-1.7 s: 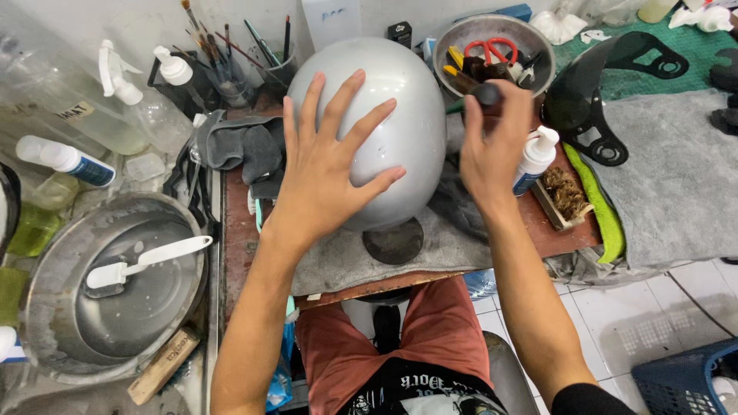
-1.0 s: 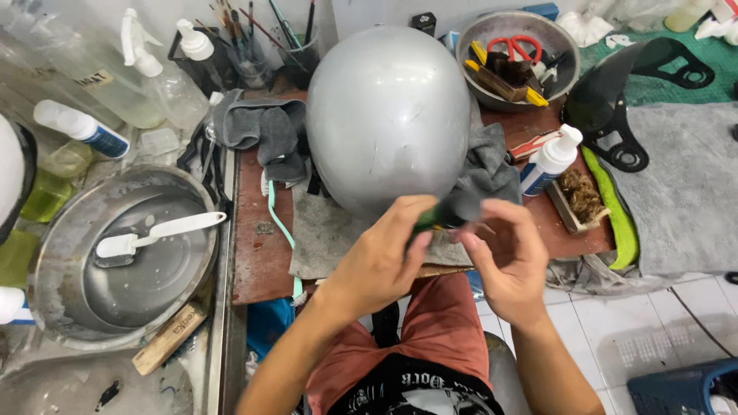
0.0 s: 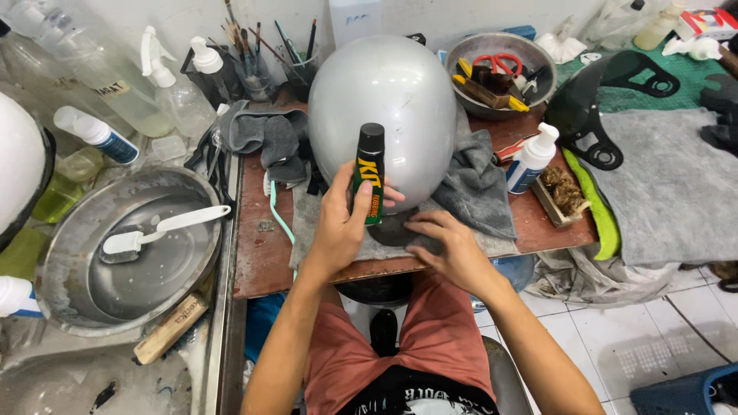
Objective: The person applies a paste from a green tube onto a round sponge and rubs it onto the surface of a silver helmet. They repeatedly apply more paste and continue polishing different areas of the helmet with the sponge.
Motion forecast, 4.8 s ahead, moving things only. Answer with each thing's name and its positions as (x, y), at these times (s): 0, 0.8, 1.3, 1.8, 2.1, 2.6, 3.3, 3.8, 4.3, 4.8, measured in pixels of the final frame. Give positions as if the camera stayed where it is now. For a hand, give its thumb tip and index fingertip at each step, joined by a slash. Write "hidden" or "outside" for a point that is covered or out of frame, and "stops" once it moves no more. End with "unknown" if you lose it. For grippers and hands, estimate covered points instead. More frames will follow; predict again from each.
silver helmet: (382, 121) (382, 121) (382, 121) (382, 121) (382, 121) (374, 119) (389, 147) (376, 136) (375, 133) (380, 129)
green paste tube: (369, 184) (334, 212) (324, 98) (300, 111) (284, 159) (293, 191) stops
round dark sponge: (393, 228) (395, 231) (390, 128) (366, 139) (338, 182) (329, 221) (337, 232) stops
gray microfiber cloth: (475, 187) (475, 187) (459, 166) (494, 98) (389, 11) (338, 11) (336, 25) (391, 42) (441, 107) (459, 164)
black tube cap: (371, 136) (321, 173) (304, 45) (272, 55) (262, 132) (282, 159) hidden hidden hidden hidden
left hand: (368, 189)/(379, 168) (369, 222)/(347, 200) (355, 99)/(343, 78) (329, 109)/(318, 86) (306, 159)/(297, 144) (305, 197)/(281, 178) (343, 182)/(288, 126) (344, 188)/(291, 133) (356, 188)/(304, 137) (360, 191)/(307, 135)
right hand: (408, 253)/(408, 232) (438, 259)/(436, 242) (462, 162)/(463, 155) (482, 120)/(490, 99) (358, 78)/(351, 52) (336, 46)/(332, 31) (275, 129)/(284, 116) (411, 87)/(404, 52) (395, 130)/(413, 137) (444, 183)/(450, 165)

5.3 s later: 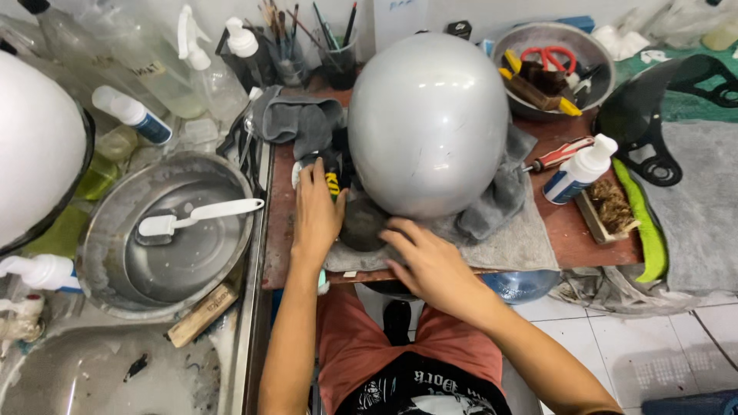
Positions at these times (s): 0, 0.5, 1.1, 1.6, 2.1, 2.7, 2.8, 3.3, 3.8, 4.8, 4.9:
green paste tube: (332, 187) (356, 228) (442, 244) (413, 274) (432, 287) (387, 263) (387, 263) (399, 257) (413, 235) (432, 220) (433, 222)
round dark sponge: (364, 224) (356, 219) (345, 213) (328, 220) (328, 220) (328, 220) (328, 220) (334, 221) (316, 212) (304, 205) (304, 206)
black tube cap: (329, 159) (341, 184) (439, 208) (396, 240) (409, 264) (301, 182) (302, 181) hidden hidden hidden hidden
left hand: (346, 198)/(321, 164) (367, 223)/(339, 176) (326, 206)/(328, 199) (368, 238)/(378, 202) (433, 275)/(422, 249) (329, 191)/(312, 213) (329, 192)/(312, 201) (349, 226)/(326, 208) (318, 212)/(311, 224) (308, 206)/(323, 202) (310, 207)/(326, 204)
right hand: (391, 267)/(384, 243) (370, 273)/(368, 221) (442, 255)/(422, 239) (432, 263)/(395, 277) (414, 306)/(429, 289) (383, 280)/(404, 270) (382, 281)/(404, 270) (400, 275)/(406, 262) (420, 254)/(430, 232) (445, 229)/(450, 214) (444, 229)/(449, 215)

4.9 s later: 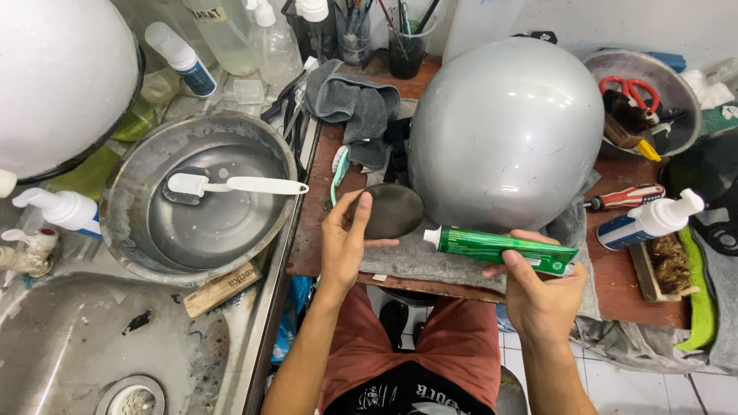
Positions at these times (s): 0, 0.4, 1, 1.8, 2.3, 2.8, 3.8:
green paste tube: (504, 250) (507, 238) (477, 243) (479, 252) (393, 275) (345, 254) (399, 242)
round dark sponge: (386, 211) (398, 216) (395, 227) (391, 230) (277, 230) (267, 238) (559, 248)
left hand: (367, 204)/(380, 202) (382, 215)/(383, 192) (385, 223)/(388, 194) (378, 227)/(383, 197) (278, 233)/(261, 189) (269, 232)/(252, 192) (500, 240)/(501, 209)
right hand: (507, 258)/(515, 243) (506, 238)/(505, 222) (470, 235)/(485, 224) (473, 239)/(486, 229) (392, 273)/(378, 262) (338, 282)/(340, 239) (560, 299)/(521, 245)

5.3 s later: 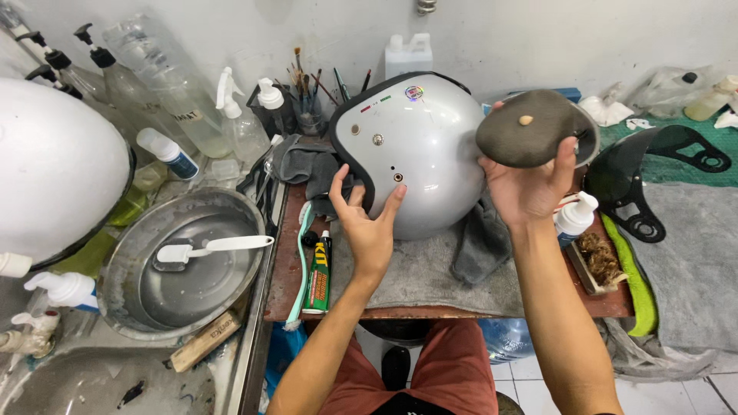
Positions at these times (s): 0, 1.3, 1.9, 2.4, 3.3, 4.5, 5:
silver helmet: (409, 152) (412, 162) (404, 164) (403, 163) (406, 178) (415, 161) (418, 169)
round dark sponge: (529, 129) (445, 116) (431, 127) (439, 112) (404, 144) (399, 181) (437, 186)
left hand: (408, 195)/(348, 172) (376, 147)/(417, 135) (369, 149)/(419, 132) (371, 154)/(424, 139) (325, 161)/(411, 137) (367, 168)/(402, 149) (370, 170)/(389, 173)
right hand: (573, 141)/(529, 111) (458, 141)/(446, 125) (448, 142)/(431, 138) (467, 132)/(449, 129) (421, 189)/(409, 168) (409, 216)/(381, 199) (449, 220)/(421, 207)

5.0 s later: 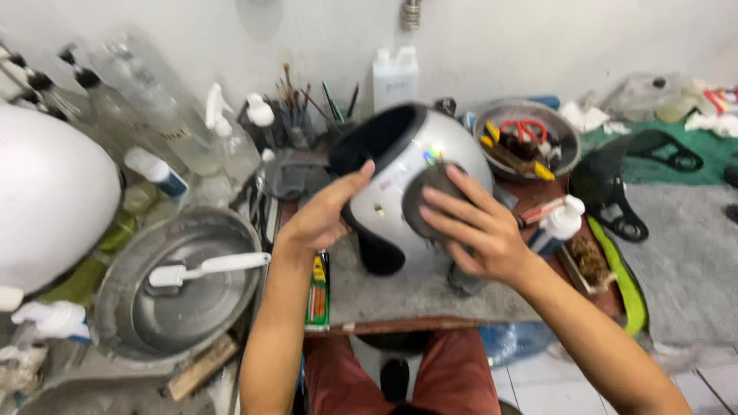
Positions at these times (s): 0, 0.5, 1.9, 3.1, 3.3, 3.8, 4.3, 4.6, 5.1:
silver helmet: (413, 182) (408, 155) (382, 153) (382, 151) (385, 152) (372, 149) (367, 153) stops
green paste tube: (317, 290) (317, 290) (317, 290) (317, 290) (317, 290) (317, 290) (317, 290) (305, 296) (345, 258)
round dark sponge: (435, 201) (447, 161) (385, 200) (425, 175) (384, 192) (386, 230) (391, 266) (398, 270) (398, 270)
left hand: (367, 186)/(385, 188) (402, 173)/(420, 157) (375, 153)/(393, 148) (366, 149)/(376, 138) (368, 148)/(383, 140) (348, 145)/(352, 135) (345, 138)/(363, 127) (347, 141)/(358, 129) (341, 137)/(356, 126)
right hand: (448, 233)/(420, 222) (452, 188)/(437, 172) (394, 234)/(369, 217) (445, 198)/(420, 180) (388, 223)/(364, 209) (410, 252)/(383, 244) (388, 280)/(374, 264) (318, 289)/(306, 288) (367, 273)/(358, 259)

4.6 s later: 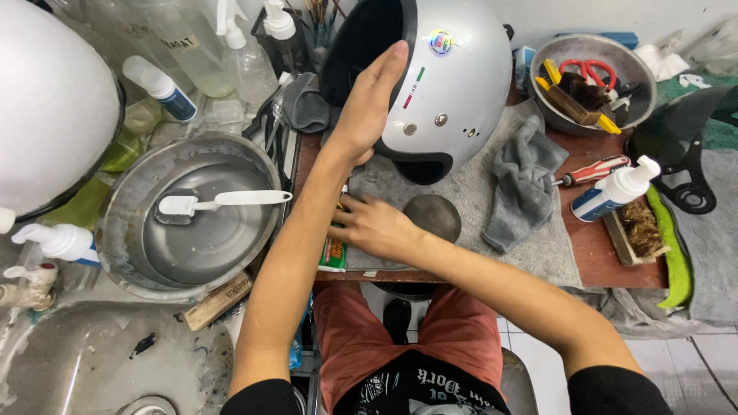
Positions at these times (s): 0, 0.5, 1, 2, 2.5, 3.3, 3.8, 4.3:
silver helmet: (420, 83) (418, 81) (423, 84) (426, 84) (428, 83) (437, 89) (442, 87) (435, 86)
green paste tube: (334, 244) (401, 210) (501, 197) (498, 201) (525, 194) stops
round dark sponge: (432, 219) (432, 219) (432, 219) (432, 219) (434, 229) (501, 16) outside (500, 52)
left hand: (401, 57)/(410, 44) (395, 51)/(408, 40) (399, 48)/(428, 42) (401, 49)/(435, 53) (404, 50)/(434, 47) (430, 92)/(458, 71) (435, 92)/(457, 64) (425, 96)/(449, 63)
right hand: (343, 235)/(330, 232) (403, 223)/(395, 208) (474, 218)/(494, 215) (490, 211)/(502, 175) (448, 227)/(446, 210) (497, 60)/(522, 50) (539, 22)/outside (502, 116)/(488, 100)

